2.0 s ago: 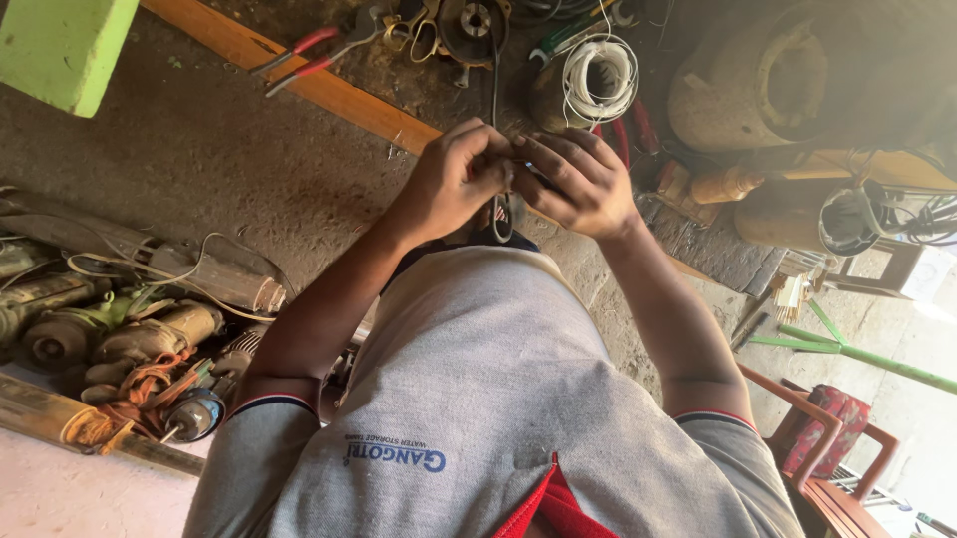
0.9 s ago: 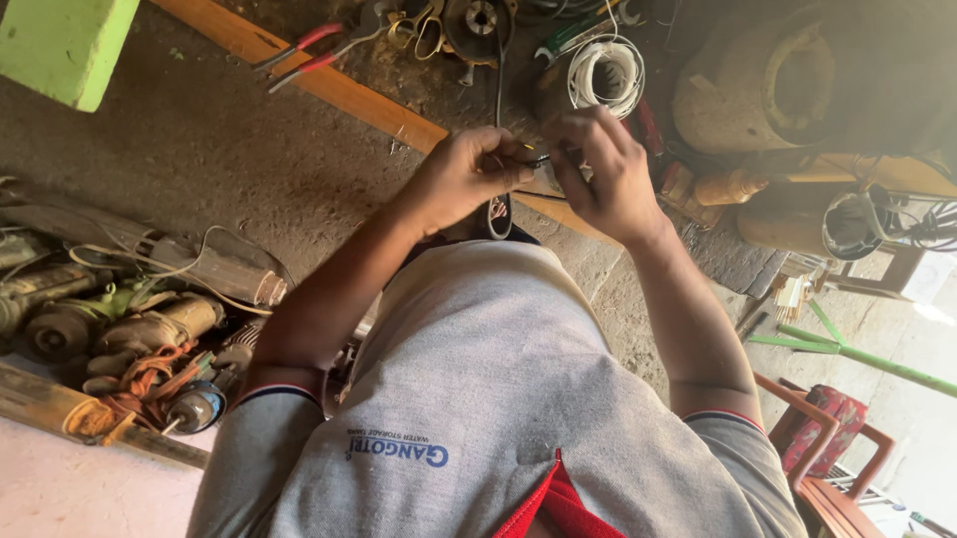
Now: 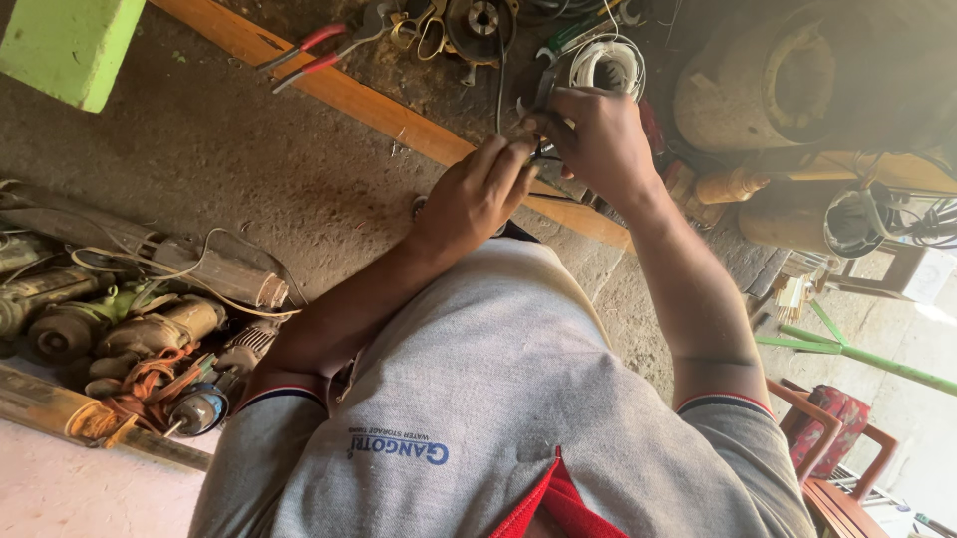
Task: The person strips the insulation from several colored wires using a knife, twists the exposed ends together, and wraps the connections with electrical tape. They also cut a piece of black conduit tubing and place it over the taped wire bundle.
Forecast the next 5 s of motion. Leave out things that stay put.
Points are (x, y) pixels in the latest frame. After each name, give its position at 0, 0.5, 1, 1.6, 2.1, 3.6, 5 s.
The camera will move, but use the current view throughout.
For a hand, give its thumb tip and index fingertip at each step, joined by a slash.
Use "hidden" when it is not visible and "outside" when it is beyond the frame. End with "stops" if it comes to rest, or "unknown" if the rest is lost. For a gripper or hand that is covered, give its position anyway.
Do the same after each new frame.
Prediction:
black cable with spliced colored wires: (505, 167) (502, 187) (502, 165) (496, 189) (503, 170) (500, 164) (500, 177)
strip of black electrical tape: (535, 134) (535, 166) (539, 134) (536, 170) (544, 137) (523, 113) (538, 205)
right hand: (536, 119)/(536, 114) (546, 157)/(544, 155) (544, 117)/(545, 109) (549, 167)/(538, 153) (548, 121)/(550, 108) (545, 125)/(545, 101) (533, 171)/(537, 177)

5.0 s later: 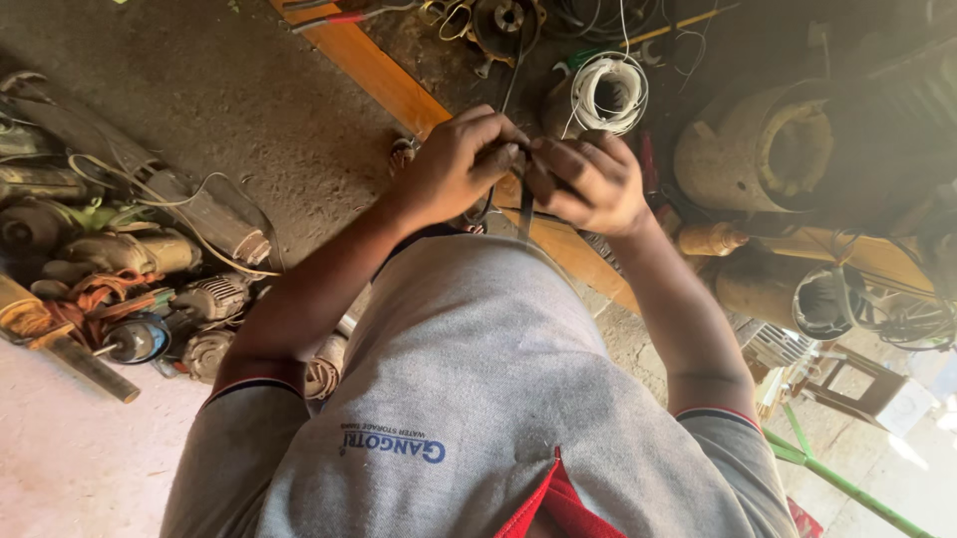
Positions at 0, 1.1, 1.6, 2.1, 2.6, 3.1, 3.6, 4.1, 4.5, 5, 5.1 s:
black cable with spliced colored wires: (496, 164) (502, 153) (499, 155) (503, 155) (499, 155) (504, 154) (502, 153) (506, 157) (506, 157) (515, 154) (515, 152)
strip of black electrical tape: (526, 197) (537, 132) (536, 161) (534, 131) (538, 173) (535, 131) (535, 163) (537, 131) (537, 196) (538, 165) (533, 160)
left hand: (513, 156)/(514, 151) (518, 161)/(513, 153) (525, 172)/(522, 167) (519, 160)/(517, 148) (523, 172)/(519, 171) (522, 163)/(523, 146) (529, 170)/(529, 168) (518, 156)/(518, 144) (522, 147)/(519, 146) (527, 151)/(527, 146) (525, 142)/(523, 139)
right hand: (529, 163)/(532, 169) (549, 123)/(552, 110) (548, 154)/(543, 124) (546, 117)/(542, 104) (546, 166)/(539, 147) (540, 109)/(544, 99) (553, 164)/(541, 144) (552, 125)/(547, 119) (542, 196)/(532, 188) (541, 170)/(556, 156) (536, 177)/(544, 168)

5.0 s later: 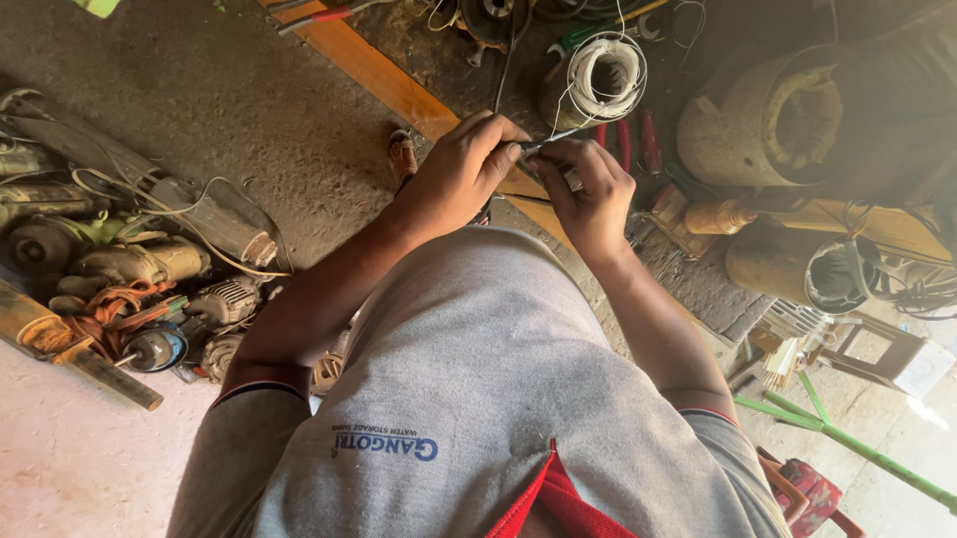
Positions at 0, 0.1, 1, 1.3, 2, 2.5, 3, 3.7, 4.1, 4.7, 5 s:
strip of black electrical tape: (532, 161) (527, 157) (527, 124) (525, 121) (531, 128) (536, 186) (528, 128) (533, 147) (526, 121) (542, 140) (530, 114)
left hand: (519, 149)/(519, 143) (516, 140)/(515, 137) (522, 164)/(518, 146) (534, 164)/(524, 149) (524, 159)/(520, 143) (518, 153)/(520, 156) (516, 162)/(516, 139) (517, 159)/(513, 151) (523, 163)/(523, 139) stops
right hand: (535, 166)/(550, 152) (530, 174)/(539, 164) (530, 108)/(531, 92) (540, 117)/(542, 90) (534, 108)/(541, 95) (540, 163)/(531, 158) (529, 110)/(538, 95) (540, 142)/(538, 144) (531, 108)/(539, 93) (551, 134)/(553, 124) (532, 105)/(539, 84)

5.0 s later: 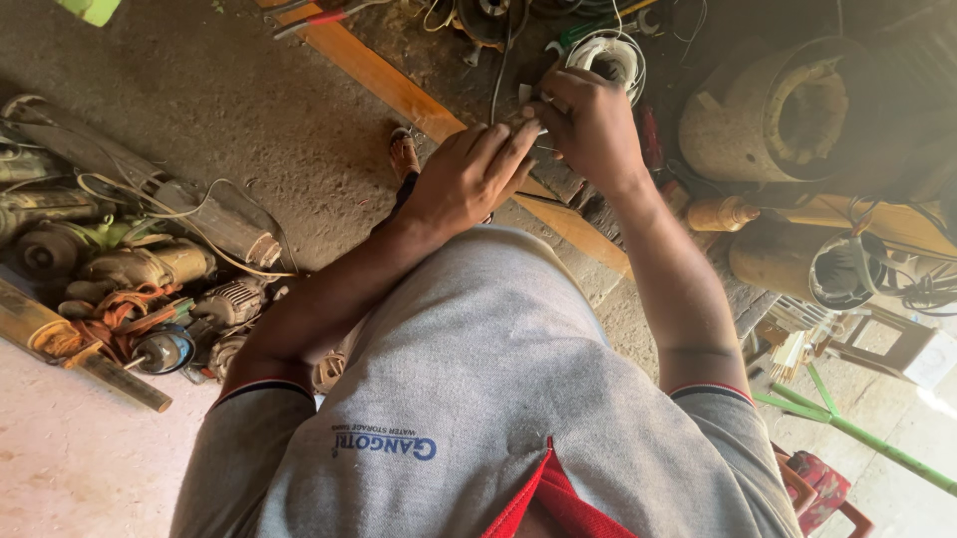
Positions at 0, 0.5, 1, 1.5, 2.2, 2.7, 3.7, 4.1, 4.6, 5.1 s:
strip of black electrical tape: (528, 111) (518, 199) (519, 118) (541, 106) (550, 167) hidden hidden hidden hidden hidden
left hand: (525, 157)/(521, 139) (518, 158)/(514, 155) (523, 159)/(519, 140) (514, 149)/(513, 137) (538, 161)/(533, 156) (545, 151)/(533, 143) (503, 145)/(514, 124) (480, 175)/(483, 161) (472, 164)/(479, 157) (493, 162)/(500, 166)
right hand: (530, 102)/(537, 80) (527, 172)/(530, 166) (534, 106)/(537, 80) (545, 114)/(555, 104) (538, 176)/(551, 152) (542, 158)/(536, 153) (639, 111)/(645, 98) (474, 75)/(481, 57) (492, 213)/(487, 202) (592, 163)/(601, 151)

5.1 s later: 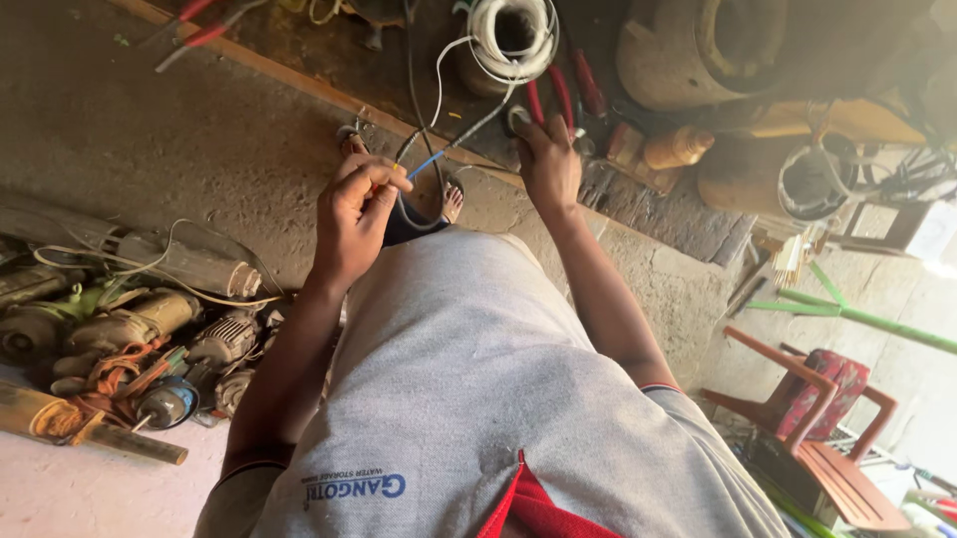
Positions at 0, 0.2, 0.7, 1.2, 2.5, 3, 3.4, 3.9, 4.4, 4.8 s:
black cable with spliced colored wires: (419, 164) (419, 164) (417, 165) (418, 163) (400, 169) (404, 167) (398, 159) (398, 151) (405, 145) (406, 154)
roll of black electrical tape: (519, 120) (500, 141) (449, 189) (453, 144) (417, 129) (435, 136) (385, 98) (410, 98) (403, 85) (422, 105)
left hand: (394, 181)/(402, 184) (394, 180)/(405, 174) (436, 194)/(423, 171) (419, 171)/(407, 147) (422, 154)/(419, 143) (416, 137)/(410, 133) (411, 145)/(404, 143) (401, 122)/(397, 122) (415, 130)/(413, 142) (412, 126)/(407, 134)
right hand: (516, 141)/(520, 126) (508, 163)/(505, 151) (455, 210)/(457, 191) (494, 149)/(485, 153) (447, 151)/(435, 128) (450, 138)/(459, 85) (410, 130)/(427, 71) (436, 135)/(441, 119) (424, 137)/(430, 99) (440, 135)/(449, 125)

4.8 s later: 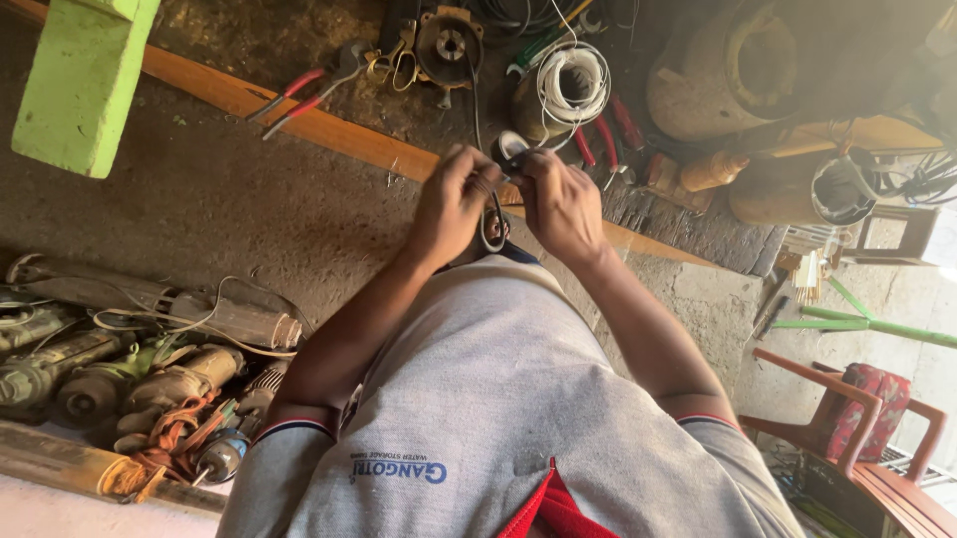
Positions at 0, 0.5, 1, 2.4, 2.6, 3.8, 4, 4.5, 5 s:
roll of black electrical tape: (510, 151) (496, 144) (516, 184) (512, 145) (513, 168) (483, 162) (511, 156) (482, 153) (511, 189)
left hand: (499, 170)/(491, 177) (503, 175)/(497, 184) (492, 169)/(485, 173) (499, 162)/(492, 167) (491, 160)/(486, 162) (479, 156)/(475, 173) (484, 158)/(472, 160) (483, 159)/(478, 179) (501, 167)/(480, 174)
right hand: (521, 176)/(532, 167) (538, 176)/(547, 154) (537, 181)/(554, 171) (520, 170)/(532, 157) (542, 169)/(560, 159) (515, 183)/(530, 172) (520, 186)/(532, 173) (524, 178)/(531, 163) (515, 196)/(513, 162)

